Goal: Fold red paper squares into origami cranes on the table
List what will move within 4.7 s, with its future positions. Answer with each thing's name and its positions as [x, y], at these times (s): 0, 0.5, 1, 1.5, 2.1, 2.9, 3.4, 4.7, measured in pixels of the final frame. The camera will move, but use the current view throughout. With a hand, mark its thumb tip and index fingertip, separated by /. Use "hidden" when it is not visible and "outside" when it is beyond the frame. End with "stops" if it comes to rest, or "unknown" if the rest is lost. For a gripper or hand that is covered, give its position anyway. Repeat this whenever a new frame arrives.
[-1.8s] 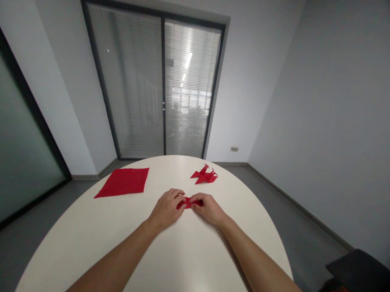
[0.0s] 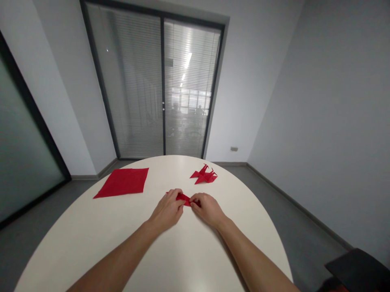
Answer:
red origami crane: [186, 200] [190, 206] [193, 207] [194, 208] [192, 203] [188, 202] [188, 202] [188, 207]
left hand: [181, 205]/[188, 205] [186, 208]/[191, 207] [188, 212]/[194, 211] [189, 214]/[197, 210] [189, 217]/[195, 205] [182, 207]/[187, 196] [184, 208]/[189, 199] [185, 210]/[191, 208]
right hand: [193, 203]/[190, 203] [192, 201]/[189, 200] [196, 201]/[191, 196] [197, 204]/[190, 201] [199, 206]/[192, 204] [195, 211]/[188, 210] [199, 208]/[196, 205] [199, 215]/[191, 217]

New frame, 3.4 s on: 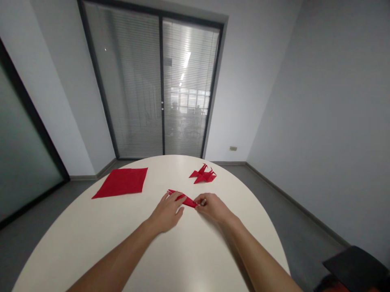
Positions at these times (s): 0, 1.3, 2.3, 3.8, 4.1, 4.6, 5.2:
red origami crane: [187, 201] [187, 206] stops
left hand: [183, 208]/[188, 199] [184, 209]/[190, 207] [180, 212]/[195, 205] [191, 219]/[195, 203] [184, 212]/[191, 203] [186, 206]/[189, 207] [184, 204]/[189, 192]
right hand: [198, 208]/[195, 204] [198, 215]/[190, 216] [195, 215]/[188, 216] [195, 210]/[191, 202] [197, 214]/[190, 205] [195, 206]/[194, 208] [194, 203]/[191, 196]

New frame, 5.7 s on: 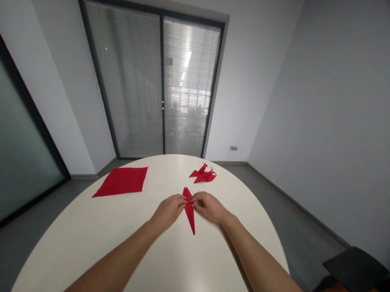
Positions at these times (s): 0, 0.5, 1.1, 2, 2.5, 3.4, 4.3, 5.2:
red origami crane: [189, 208] [189, 206] [186, 196] [188, 205] [189, 207] [189, 200] [189, 198] [192, 206]
left hand: [184, 205]/[189, 205] [180, 206]/[189, 202] [180, 198]/[185, 196] [183, 195]/[186, 194] [184, 195]/[186, 196] [184, 198]/[185, 196] [188, 203]/[189, 203] [190, 210]/[191, 212]
right hand: [194, 206]/[190, 204] [194, 201]/[191, 202] [192, 204]/[189, 194] [192, 195]/[189, 195] [190, 197]/[189, 194] [191, 199]/[191, 198] [190, 201]/[190, 199] [198, 187]/[197, 192]

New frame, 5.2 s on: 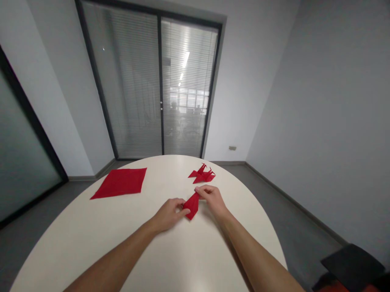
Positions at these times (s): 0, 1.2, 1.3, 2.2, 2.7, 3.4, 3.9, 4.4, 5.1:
red origami crane: [191, 206] [186, 191] [186, 191] [184, 191] [185, 192] [187, 203] [187, 203] [186, 205] [186, 207]
left hand: [189, 211]/[190, 212] [186, 198]/[190, 198] [186, 197]/[190, 198] [184, 196]/[186, 197] [184, 196]/[185, 199] [182, 203]/[183, 200] [181, 205]/[182, 203] [178, 206]/[183, 206] [182, 208]/[181, 205]
right hand: [197, 187]/[196, 192] [187, 199]/[188, 195] [186, 201]/[188, 195] [188, 197]/[187, 196] [189, 200]/[189, 189] [190, 202]/[192, 206] [191, 204]/[192, 201] [195, 207]/[189, 207] [191, 208]/[193, 206]

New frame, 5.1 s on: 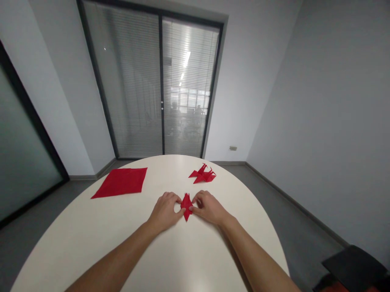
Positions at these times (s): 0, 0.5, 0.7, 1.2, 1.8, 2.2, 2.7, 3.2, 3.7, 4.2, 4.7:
left hand: [183, 208]/[182, 205] [183, 208]/[182, 204] [183, 208]/[183, 204] [184, 210]/[186, 204] [184, 210]/[186, 203] [184, 201]/[185, 199] [179, 203]/[183, 205] [183, 207]/[184, 209] [182, 204]/[185, 198] [182, 204]/[188, 204] [182, 207]/[190, 205]
right hand: [191, 208]/[193, 206] [189, 210]/[192, 204] [189, 210]/[191, 200] [189, 211]/[192, 190] [190, 210]/[190, 186] [190, 204]/[189, 190] [193, 205]/[187, 204] [195, 207]/[190, 207] [192, 203]/[191, 198] [193, 206]/[187, 205] [196, 209]/[185, 205]

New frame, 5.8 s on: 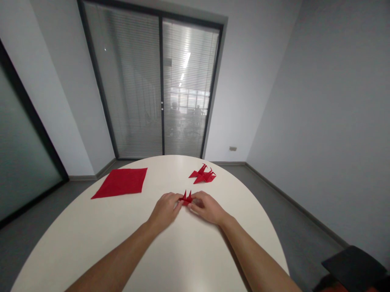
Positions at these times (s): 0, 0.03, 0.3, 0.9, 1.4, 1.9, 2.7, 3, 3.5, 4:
right hand: [190, 205]/[187, 202] [189, 205]/[187, 201] [191, 197]/[188, 197] [191, 197]/[188, 199] [191, 198]/[187, 198] [197, 191]/[196, 183] [195, 194]/[194, 193] [194, 193]/[193, 193] [196, 191]/[195, 190] [194, 193]/[192, 193]

